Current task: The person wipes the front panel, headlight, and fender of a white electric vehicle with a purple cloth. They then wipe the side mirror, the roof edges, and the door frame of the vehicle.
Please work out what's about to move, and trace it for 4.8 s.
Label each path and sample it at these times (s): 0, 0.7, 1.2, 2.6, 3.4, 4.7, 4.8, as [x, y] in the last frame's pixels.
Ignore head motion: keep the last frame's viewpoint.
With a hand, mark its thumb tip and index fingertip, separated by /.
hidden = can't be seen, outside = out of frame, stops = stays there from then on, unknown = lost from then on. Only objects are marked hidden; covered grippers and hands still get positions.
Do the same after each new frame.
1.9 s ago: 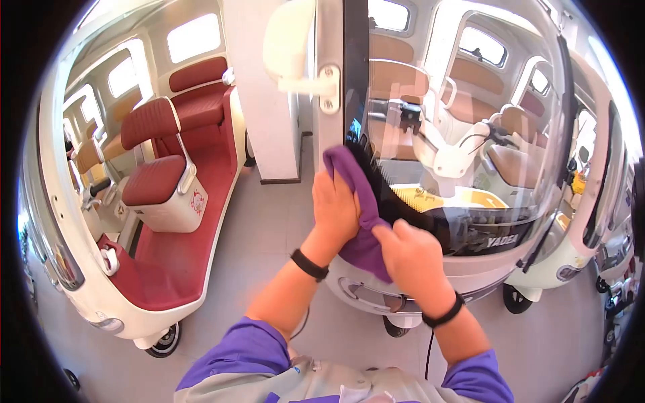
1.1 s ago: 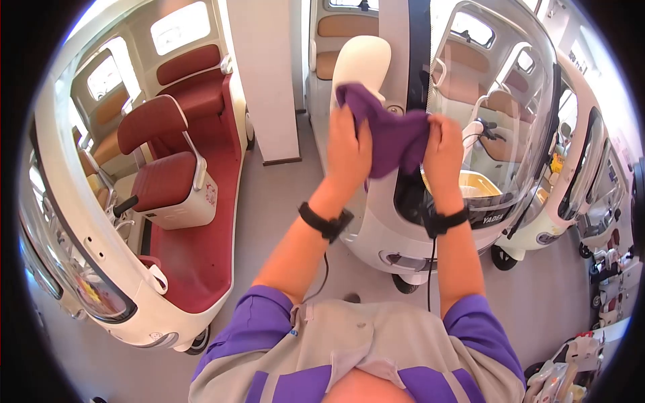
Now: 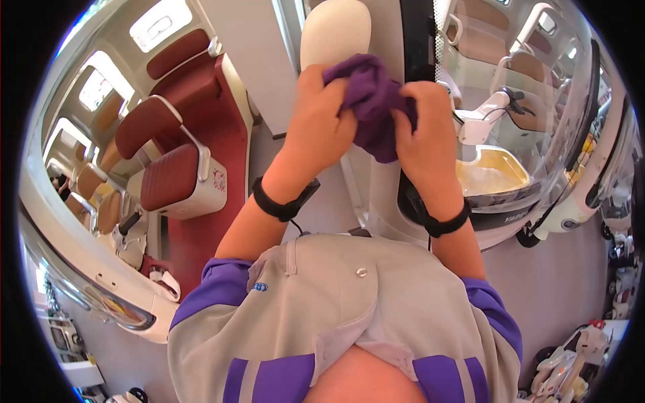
purple cloth: [373, 101] [339, 73] [315, 27] [308, 61] [356, 134] [425, 78] [423, 88]
left hand: [346, 103]/[358, 82] [327, 91]/[327, 56] [304, 18]/outside [298, 57]/[304, 47] [351, 144]/[348, 127] [410, 103]/[415, 83] [412, 115]/[421, 94]
right hand: [400, 109]/[402, 91] [344, 99]/[346, 69] [332, 56]/[331, 28] [309, 95]/[289, 76] [394, 148]/[386, 128] [420, 126]/[424, 110] [418, 135]/[423, 119]

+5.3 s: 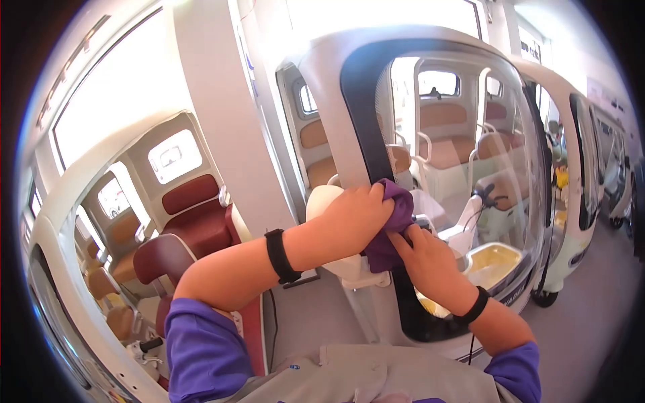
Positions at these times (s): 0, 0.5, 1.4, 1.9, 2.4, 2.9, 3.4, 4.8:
purple cloth: [393, 222] [352, 110] [319, 66] [347, 113] [311, 100] [291, 65] [304, 60] [287, 66]
left hand: [370, 224]/[379, 209] [343, 100]/[347, 86] [313, 62]/[313, 51] [337, 102]/[346, 88] [309, 85]/[310, 79] [292, 53]/[295, 50] [294, 46]/[302, 43] [282, 57]/[285, 51]
right hand: [409, 254]/[393, 229] [372, 134]/[365, 116] [312, 69]/[320, 62] [345, 141]/[353, 118] [319, 124]/[309, 94] [291, 73]/[291, 63] [298, 52]/[303, 48] [288, 65]/[286, 62]

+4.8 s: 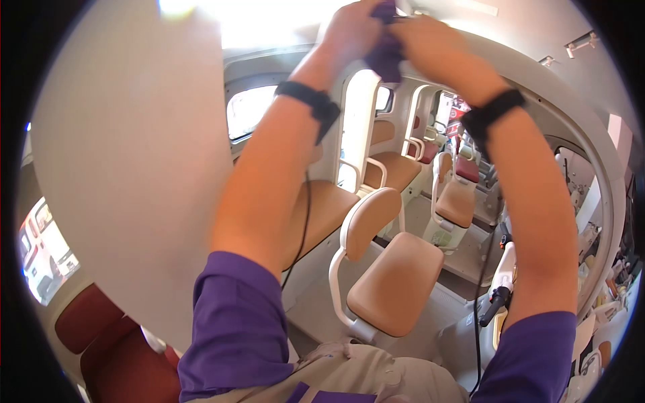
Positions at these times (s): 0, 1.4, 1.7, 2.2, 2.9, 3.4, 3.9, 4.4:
purple cloth: [385, 45] [351, 46] [425, 46] [567, 126] [475, 248] [579, 342] stops
left hand: [389, 19]/[387, 8] [334, 34]/[333, 23] [412, 39]/[411, 21] [547, 149]/[559, 139] [473, 222]/[464, 214] [579, 321]/[581, 305] [568, 351]/[583, 346] [566, 355]/[581, 348]
right hand: [412, 49]/[398, 35] [371, 48]/[361, 38] [453, 62]/[440, 46] [574, 147]/[573, 118] [489, 268]/[497, 247] [581, 364]/[592, 350] [573, 363]/[590, 346] [572, 360]/[588, 346]

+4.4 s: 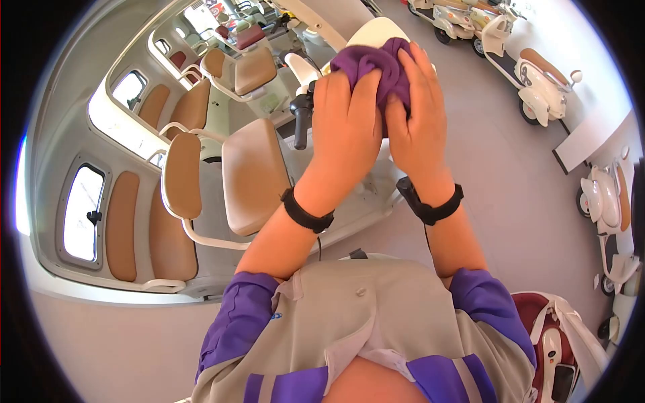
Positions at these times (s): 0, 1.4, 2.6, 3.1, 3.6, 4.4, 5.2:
purple cloth: [378, 73] [404, 78] [313, 10] outside [317, 11] outside [427, 77]
left hand: [370, 102]/[380, 73] [400, 105]/[402, 77] [332, 21]/[293, 3] [322, 7]/outside [327, 20]/[310, 1] outside [416, 98]/[425, 80]
right hand: [395, 98]/[402, 58] [428, 81]/[418, 52] outside outside outside outside [439, 77]/[435, 62]

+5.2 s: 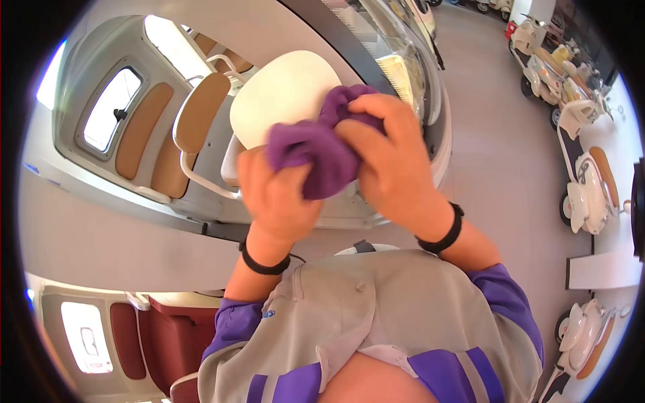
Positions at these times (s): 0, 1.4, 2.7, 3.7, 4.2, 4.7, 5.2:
purple cloth: [324, 146] [438, 118] [424, 131] [425, 129] [427, 131] [418, 142] [400, 186]
left hand: [309, 166]/[301, 155] [423, 171]/[439, 149] [418, 162]/[415, 140] [423, 157]/[420, 142] [426, 157]/[423, 141] [419, 166]/[414, 153] [400, 210]/[391, 206]
right hand: [353, 149]/[341, 130] [429, 92]/[430, 86] [421, 142]/[416, 123] [429, 126]/[426, 120] [427, 130]/[425, 120] [417, 140]/[415, 134] [406, 187]/[424, 187]

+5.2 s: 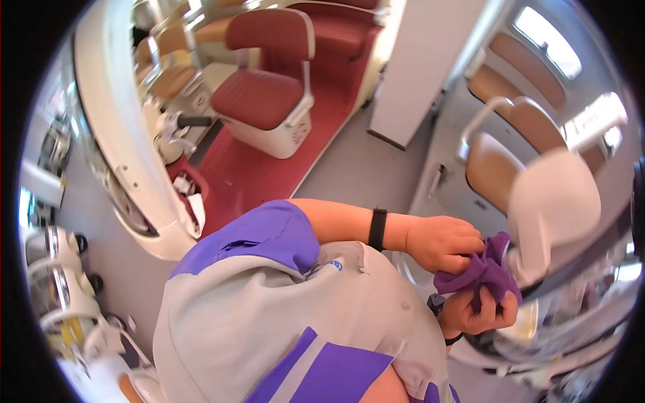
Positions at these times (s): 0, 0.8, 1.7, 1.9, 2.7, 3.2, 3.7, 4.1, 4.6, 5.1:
purple cloth: [484, 272] [111, 108] [107, 157] [106, 184] [103, 152] [95, 111] hidden hidden hidden hidden
left hand: [456, 270]/[466, 261] [117, 107]/[98, 111] [122, 169]/[100, 167] [87, 196]/[87, 189] [122, 167]/[95, 152] [112, 133]/[81, 111] unknown
right hand: [482, 277]/[484, 290] [136, 71]/[117, 66] [116, 167]/[101, 163] [112, 172]/[104, 167] [110, 150]/[96, 142] [108, 104]/[95, 99] unknown

